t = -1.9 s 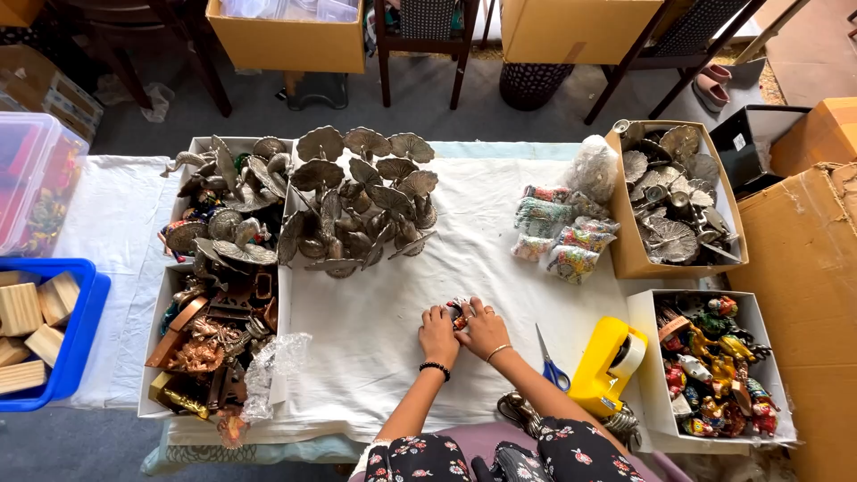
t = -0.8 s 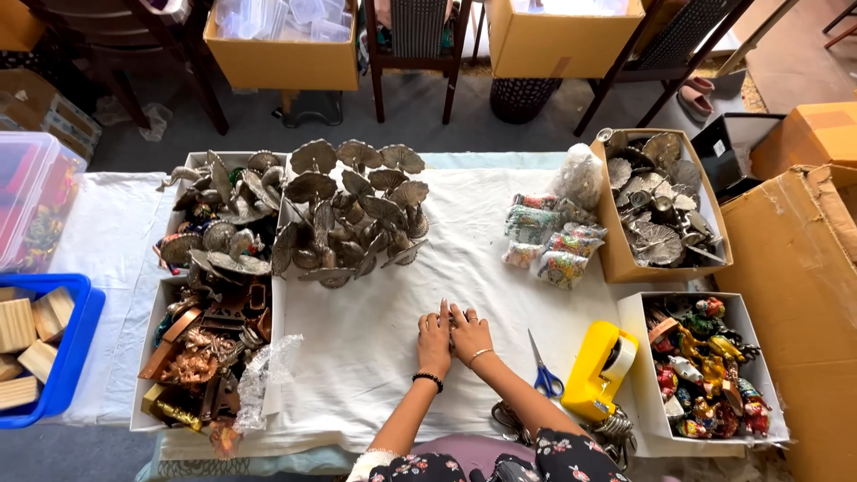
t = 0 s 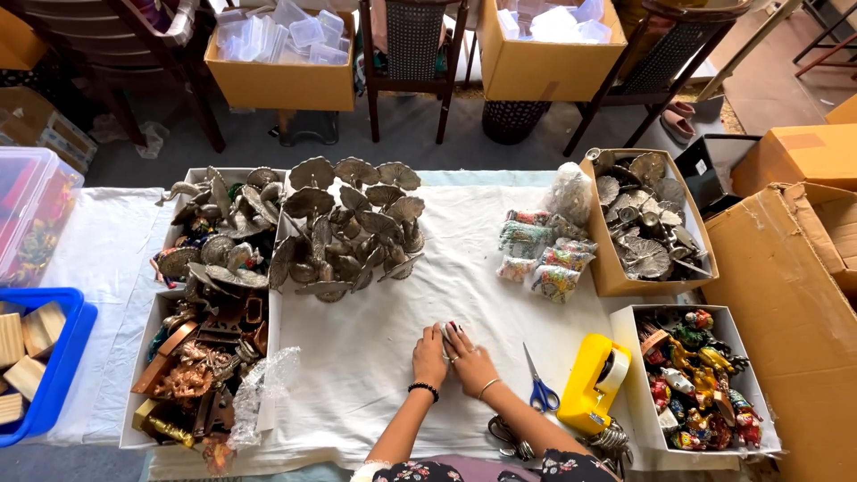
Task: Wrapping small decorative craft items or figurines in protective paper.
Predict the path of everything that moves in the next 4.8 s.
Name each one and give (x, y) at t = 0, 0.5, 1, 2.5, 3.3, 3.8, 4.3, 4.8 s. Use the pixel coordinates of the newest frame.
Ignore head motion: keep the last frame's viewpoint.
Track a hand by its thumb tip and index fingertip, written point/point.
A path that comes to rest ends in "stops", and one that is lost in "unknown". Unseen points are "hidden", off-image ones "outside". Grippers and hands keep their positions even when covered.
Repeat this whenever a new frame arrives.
small black and red painted figurine: (451, 332) (441, 342) (444, 342) (462, 353) (455, 374) (459, 353) (463, 330) (462, 335)
small crumpled white cloth: (447, 336) (446, 352) (444, 327) (477, 334) (458, 341) (464, 342) (469, 343) (476, 328)
left hand: (438, 349)/(437, 323) (436, 355)/(438, 329) (441, 348)/(438, 335) (467, 347)/(476, 345) (444, 350)/(464, 359) (454, 325)/(473, 332) (431, 311)/(449, 340) (449, 321)/(463, 332)
right hand: (460, 368)/(442, 337) (449, 352)/(444, 343) (443, 361)/(440, 324) (474, 354)/(481, 324) (458, 343)/(460, 322) (464, 325)/(465, 328) (489, 326)/(466, 330) (469, 323)/(472, 322)

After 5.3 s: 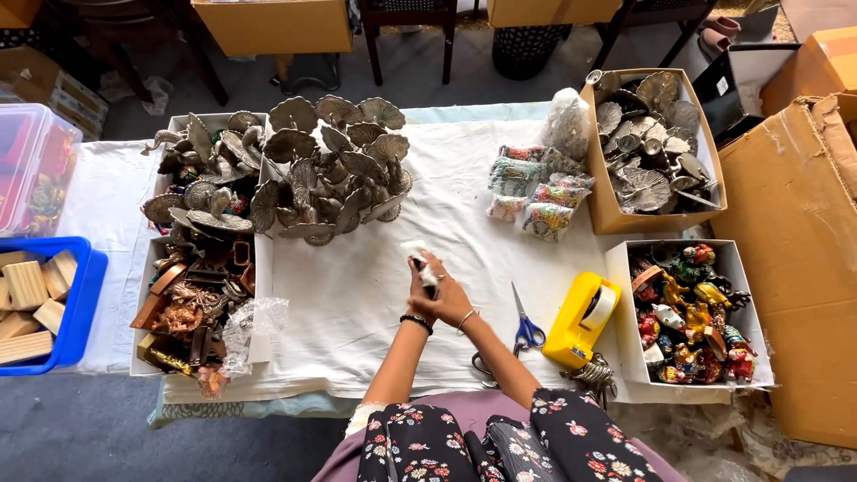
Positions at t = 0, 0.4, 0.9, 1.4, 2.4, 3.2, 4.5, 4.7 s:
small black and red painted figurine: (428, 283) (458, 257) (459, 265) (444, 273) (445, 266) (459, 277) stops
small crumpled white cloth: (424, 269) (448, 275) (457, 292) (463, 263) (453, 266) (468, 275) (464, 299) (472, 285)
left hand: (416, 262)/(439, 259) (456, 264)/(461, 287) (451, 271)/(443, 270) (422, 247)/(448, 257) (429, 255)/(450, 272) (468, 279)/(464, 270) (448, 288)/(451, 276) (448, 290)/(452, 274)
right hand: (414, 290)/(424, 260) (462, 255)/(458, 280) (453, 273)/(454, 276) (468, 269)/(470, 248) (446, 280)/(454, 251) (463, 292)/(461, 281) (463, 308)/(465, 308) (473, 298)/(470, 298)

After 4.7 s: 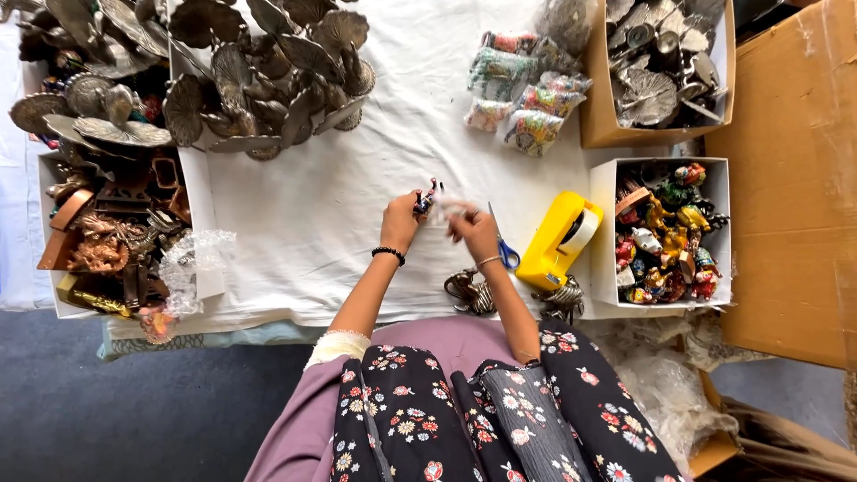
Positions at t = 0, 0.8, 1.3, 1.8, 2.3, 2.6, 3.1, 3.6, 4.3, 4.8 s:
small black and red painted figurine: (426, 201) (427, 204) (428, 202) (426, 211) (426, 205) (418, 201) (412, 205) (415, 197) (406, 213) (395, 223)
small crumpled white cloth: (445, 206) (431, 190) (424, 189) (427, 193) (433, 204) (416, 177) (424, 187) (421, 182) (412, 204) (399, 189)
left hand: (417, 212)/(421, 193) (419, 213)/(424, 205) (419, 213)/(422, 205) (414, 214)/(419, 204) (412, 213)/(423, 194) (406, 212)/(413, 203) (410, 211)/(420, 193) (409, 210)/(410, 201) (400, 197)/(408, 195) (387, 207)/(396, 201)
right hand: (445, 221)/(442, 221) (432, 199)/(431, 188) (429, 195)/(430, 189) (435, 206)/(423, 197) (430, 206)/(428, 193) (431, 190)/(426, 188) (427, 195)/(418, 173) (415, 211)/(424, 200) (406, 218)/(424, 219) (400, 200)/(404, 181)

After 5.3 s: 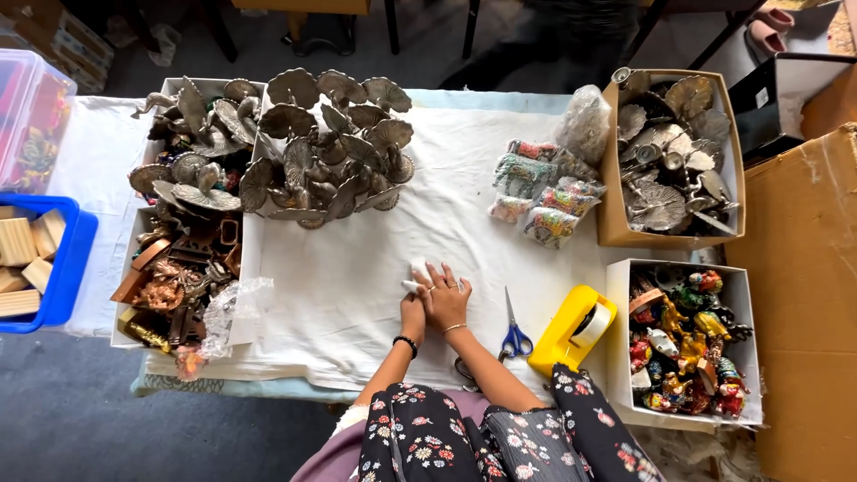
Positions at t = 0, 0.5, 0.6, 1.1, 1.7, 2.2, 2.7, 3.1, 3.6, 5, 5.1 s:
small black and red painted figurine: (423, 305) (421, 308) (420, 306) (422, 310) (439, 301) (432, 285) (417, 278) (421, 280) (436, 278) (420, 303) (423, 306)
small crumpled white cloth: (418, 273) (432, 268) (430, 276) (429, 281) (449, 285) (432, 267) (423, 262) (425, 263) (442, 258) (413, 282) (420, 277)
left hand: (418, 288)/(429, 290) (409, 285)/(427, 286) (398, 281)/(427, 285) (406, 291)/(428, 289) (430, 284)/(443, 285) (440, 285)/(426, 260) (424, 283)/(402, 249) (423, 290)/(413, 250) (422, 286)/(437, 261) (429, 310)/(430, 309) (430, 310)/(431, 313)
right hand: (419, 289)/(413, 271) (424, 300)/(421, 289) (414, 311)/(411, 297) (421, 298)/(420, 275) (461, 278)/(451, 269) (436, 275)/(441, 260) (430, 268)/(432, 260) (429, 271)/(432, 261) (454, 256)/(450, 263) (402, 280)/(428, 270) (406, 275)/(424, 283)

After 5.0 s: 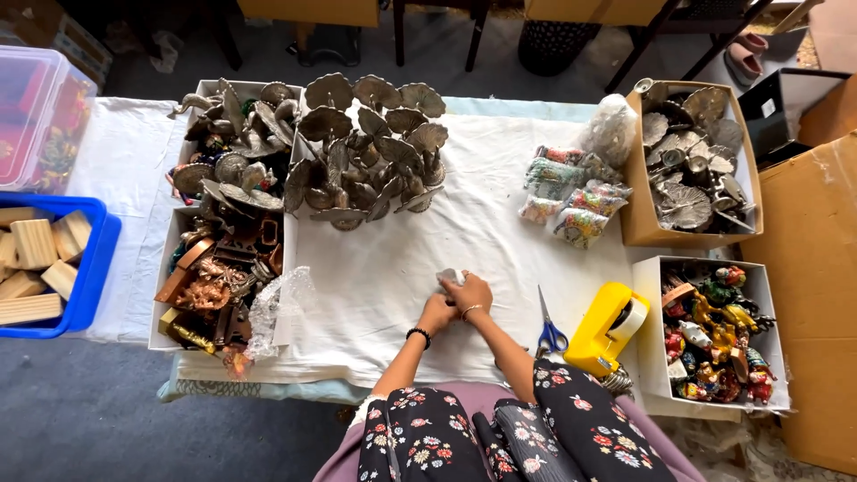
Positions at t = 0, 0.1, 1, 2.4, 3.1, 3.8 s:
small black and red painted figurine: (451, 301) (458, 302) (461, 297) (446, 299) (425, 290) (439, 286)
small crumpled white cloth: (449, 278) (455, 274) (460, 264) (446, 282) (445, 270) (442, 279)
left hand: (461, 307)/(461, 307) (465, 307)/(466, 310) (455, 277)/(477, 285) (438, 300)/(440, 300) (431, 292)/(416, 269) (437, 294)/(434, 260)
right hand: (439, 277)/(462, 267) (443, 272)/(457, 280) (464, 244)/(460, 256) outside (434, 294)/(429, 272) (450, 285)/(449, 282)

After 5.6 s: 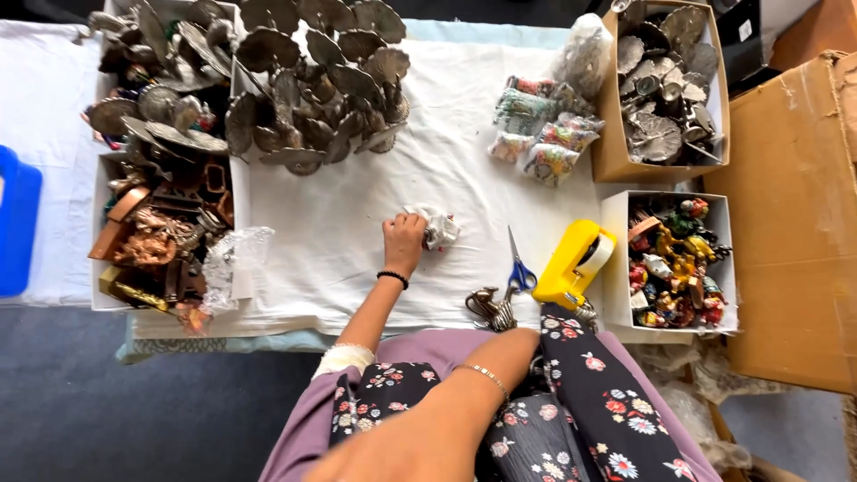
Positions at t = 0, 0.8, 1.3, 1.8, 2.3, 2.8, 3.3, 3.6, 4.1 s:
small black and red painted figurine: (433, 236) (425, 229) (407, 225) (407, 217) (411, 246) (419, 244) (414, 242) (417, 241) (408, 235)
small crumpled white cloth: (438, 228) (432, 223) (421, 205) (416, 214) (430, 253) (457, 210) (467, 207) (449, 217) (397, 231)
left hand: (415, 231)/(422, 224) (417, 236)/(420, 228) (410, 237)/(404, 212) (412, 215)/(416, 208) (408, 223)/(412, 218) (406, 220)/(410, 223) (393, 210)/(422, 226) (400, 223)/(421, 226) (393, 228)/(415, 223)
right hand: outside (397, 311)/(393, 306) (415, 258)/(406, 210) (414, 215)/(412, 207) (424, 242)/(433, 237) (425, 219)/(409, 225) (458, 220)/(454, 215) (454, 220)/(450, 211) (403, 246)/(401, 228)

